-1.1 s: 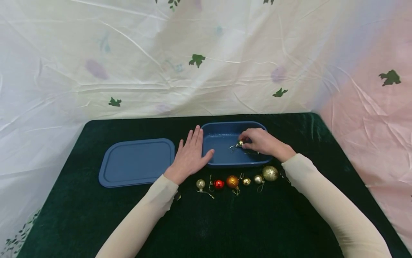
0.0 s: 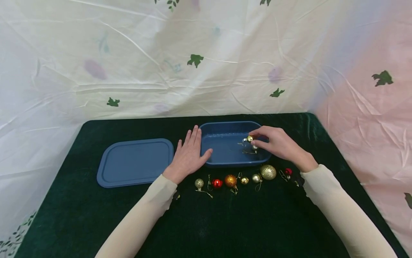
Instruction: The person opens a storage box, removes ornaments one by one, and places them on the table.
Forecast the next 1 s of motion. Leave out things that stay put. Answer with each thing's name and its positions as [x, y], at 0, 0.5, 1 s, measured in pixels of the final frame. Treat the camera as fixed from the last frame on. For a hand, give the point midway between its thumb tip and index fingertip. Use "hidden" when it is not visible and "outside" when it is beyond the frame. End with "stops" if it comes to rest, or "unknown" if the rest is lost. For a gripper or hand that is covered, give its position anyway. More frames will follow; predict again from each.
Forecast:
small shiny gold ball ornament: [250, 139] [259, 142] [270, 148]
right hand: [251, 139] [260, 143] [273, 149]

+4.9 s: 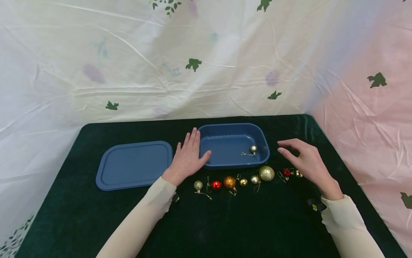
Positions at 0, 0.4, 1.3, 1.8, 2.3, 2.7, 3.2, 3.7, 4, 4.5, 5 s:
small pale gold ball ornament: [253, 148] [253, 148] [253, 148] [252, 149] [251, 148] [251, 145] [253, 145] [256, 149] [256, 154] [257, 159] [253, 172]
right hand: [280, 148] [266, 143] [253, 147] [251, 148] [251, 148] [251, 146] [254, 146] [258, 152] [258, 157] [260, 162] [255, 175]

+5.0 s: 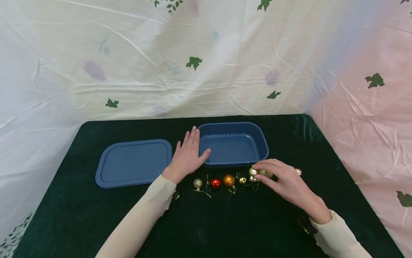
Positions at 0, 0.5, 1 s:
small pale gold ball ornament: [253, 171] [249, 183] [242, 193]
right hand: [256, 174] [250, 185] [243, 194]

